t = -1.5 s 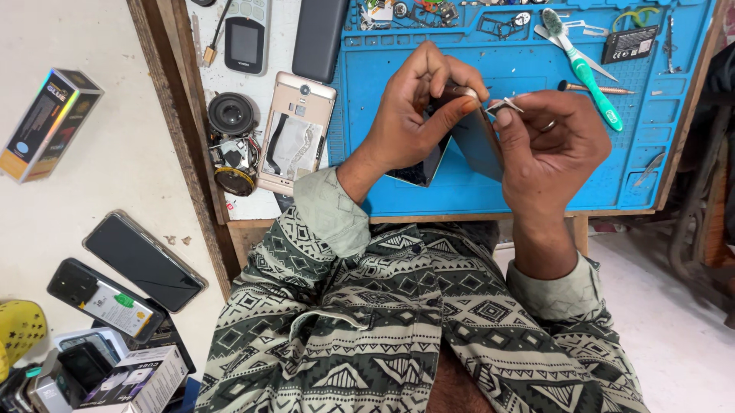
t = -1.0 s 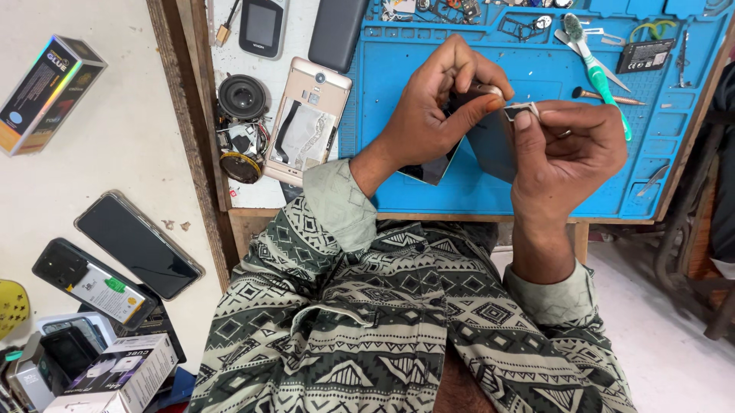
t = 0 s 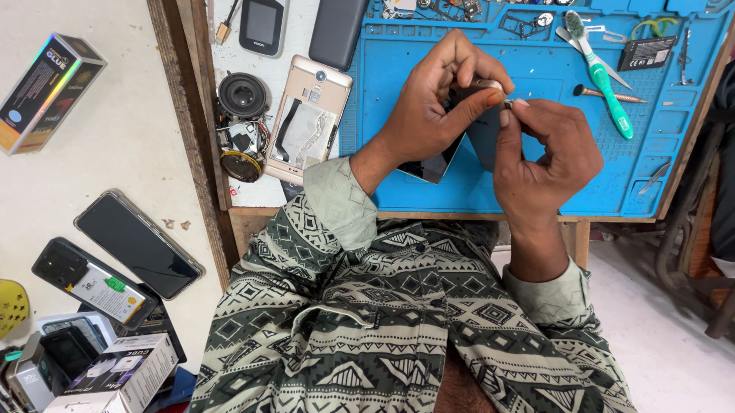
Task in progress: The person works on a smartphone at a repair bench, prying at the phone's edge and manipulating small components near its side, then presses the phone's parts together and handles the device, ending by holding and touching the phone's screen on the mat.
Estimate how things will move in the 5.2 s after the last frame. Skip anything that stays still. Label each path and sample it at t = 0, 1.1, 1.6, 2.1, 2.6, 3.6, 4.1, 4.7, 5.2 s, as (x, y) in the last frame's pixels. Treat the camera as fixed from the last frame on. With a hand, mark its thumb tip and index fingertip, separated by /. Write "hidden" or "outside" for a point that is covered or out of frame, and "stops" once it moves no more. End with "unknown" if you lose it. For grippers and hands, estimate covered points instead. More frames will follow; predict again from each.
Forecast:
rose-gold smartphone: (483, 126) (484, 127) (484, 128) (482, 131) (485, 132) (490, 138) (489, 141) stops
small SIM card tray: (509, 104) (511, 103) (513, 105) (512, 108) (513, 111) (520, 117) (522, 119) (515, 119) (519, 127)
left hand: (496, 96)/(460, 85) (498, 96)/(464, 87) (500, 99)/(466, 90) (500, 99)/(464, 91) (500, 102)/(466, 93) (506, 108)/(477, 97) (506, 111)/(477, 100) stops
right hand: (506, 107)/(519, 106) (515, 109)/(521, 105) (519, 111)/(524, 110) (516, 112)/(524, 115) (516, 118)/(521, 113) (521, 120)/(538, 109) (527, 119)/(535, 117) (522, 128)/(525, 116) (520, 134)/(543, 118)

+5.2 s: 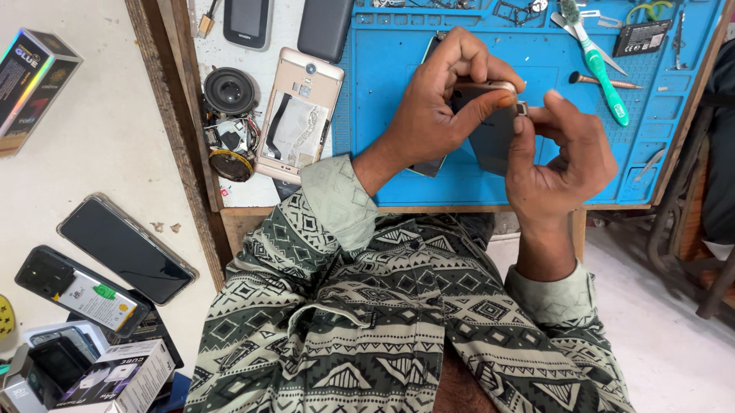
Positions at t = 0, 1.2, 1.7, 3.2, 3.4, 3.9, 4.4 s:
rose-gold smartphone: (490, 127) (486, 137) (512, 120) (482, 101) (472, 95) (465, 95) (465, 98)
small SIM card tray: (521, 109) (502, 125) (548, 88) hidden hidden (503, 61) hidden
left hand: (506, 95)/(473, 81) (487, 107)/(462, 74) (440, 47)/(440, 42) (506, 112)/(511, 17) (502, 92)/(499, 8) (503, 95)/outside (504, 100)/outside
right hand: (523, 116)/(546, 99) (483, 187)/(506, 101) (490, 154)/(517, 75) (461, 137)/(502, 58) (490, 112)/(522, 47) (529, 62)/(487, 11) (512, 63)/(489, 23)

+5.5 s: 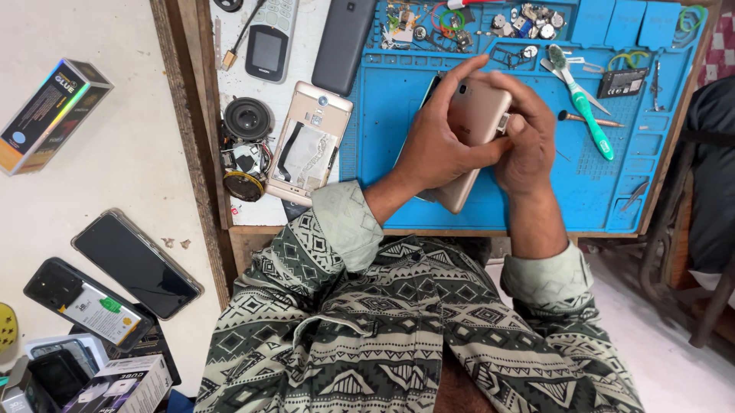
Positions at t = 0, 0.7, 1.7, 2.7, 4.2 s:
small SIM card tray: (504, 123) (520, 118) (508, 114) stops
left hand: (506, 148)/(485, 54) (511, 141)/(495, 56) (496, 126)/(479, 63) (498, 128)/(476, 79) (495, 129)/(474, 82)
right hand: (520, 125)/(501, 83) (526, 112)/(534, 107) (515, 115)/(521, 110) (514, 118)/(526, 117) (513, 119)/(522, 118)

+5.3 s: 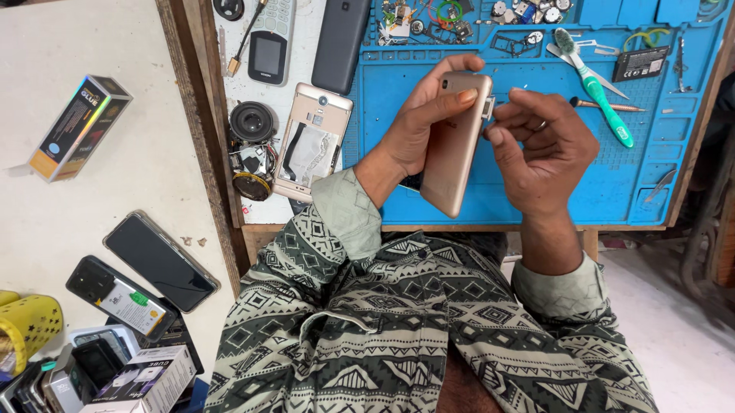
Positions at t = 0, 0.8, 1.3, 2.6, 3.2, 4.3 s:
rose-gold smartphone: (456, 143) (451, 152) (460, 147) (444, 149) (447, 162) (453, 139)
small SIM card tray: (488, 108) (479, 127) (496, 129) (530, 124) (517, 135) (496, 131)
left hand: (467, 96)/(480, 64) (466, 101)/(493, 83) (481, 110)/(481, 89) (451, 109)/(470, 84) (456, 170)/(480, 89) (474, 139)/(452, 79)
right hand: (493, 126)/(517, 93) (471, 147)/(499, 100) (484, 148)/(521, 101) (539, 120)/(547, 124) (526, 132)/(534, 135) (504, 133)/(516, 135)

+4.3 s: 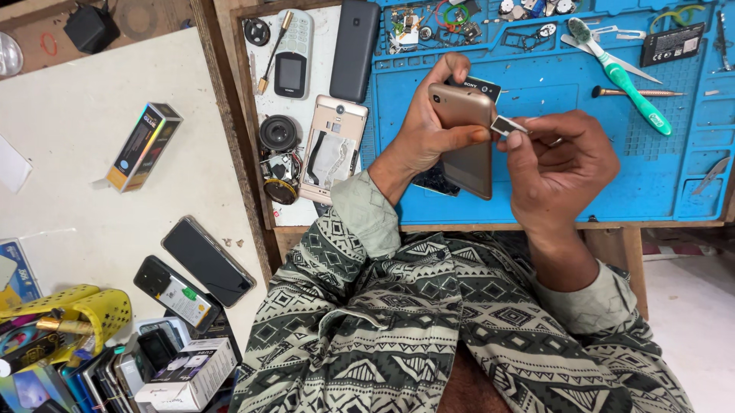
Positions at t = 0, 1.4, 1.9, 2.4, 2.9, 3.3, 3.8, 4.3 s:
rose-gold smartphone: (464, 138) (474, 137) (479, 140) (490, 138) (494, 139) (485, 148) (446, 122) (487, 114)
small SIM card tray: (508, 127) (518, 126) (524, 130) (537, 129) hidden hidden hidden hidden
left hand: (485, 137)/(461, 79) (499, 141)/(466, 81) (504, 147)/(474, 91) (517, 146)/(482, 94) (517, 149)/(484, 93) (510, 160)/(488, 93) (454, 103)/(440, 28) (494, 112)/(481, 51)
right hand: (516, 129)/(529, 130) (532, 126)/(533, 120) (525, 132)/(532, 126) (537, 123)/(548, 127) (532, 129)/(541, 132) (526, 144)/(530, 132) (496, 175)/(467, 129) (503, 149)/(477, 126)

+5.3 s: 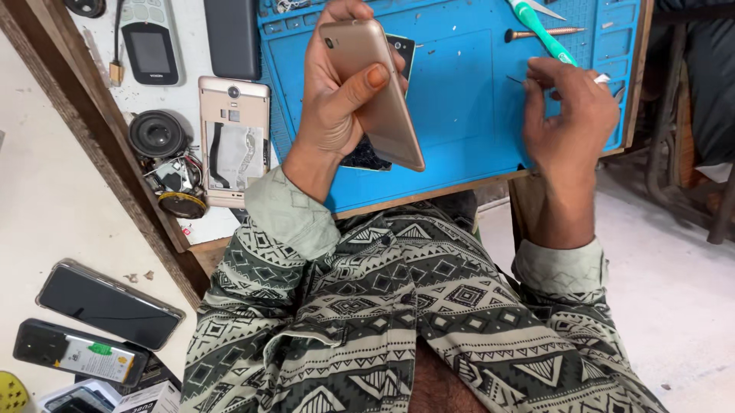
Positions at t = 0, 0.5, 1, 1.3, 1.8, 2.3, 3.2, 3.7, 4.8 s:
rose-gold smartphone: (373, 94) (375, 92) (375, 91) (376, 85) stops
thin SIM ejector pin: (518, 81) (487, 68) (454, 54) (434, 45) (408, 41) stops
left hand: (383, 78)/(366, 19) (381, 65)/(368, 12) (375, 67)/(365, 4) (375, 64)/outside (384, 61)/(363, 4) (390, 61)/outside (390, 59)/(359, 11) (387, 52)/(358, 9) (386, 51)/(357, 9)
right hand: (529, 85)/(531, 66) (527, 86)/(520, 74) (506, 56)/(495, 54) (474, 18)/(477, 31) (444, 22)/(453, 35) (434, 35)/(445, 33) (431, 44)/(436, 42) (421, 36)/(436, 23) (421, 37)/(443, 34)

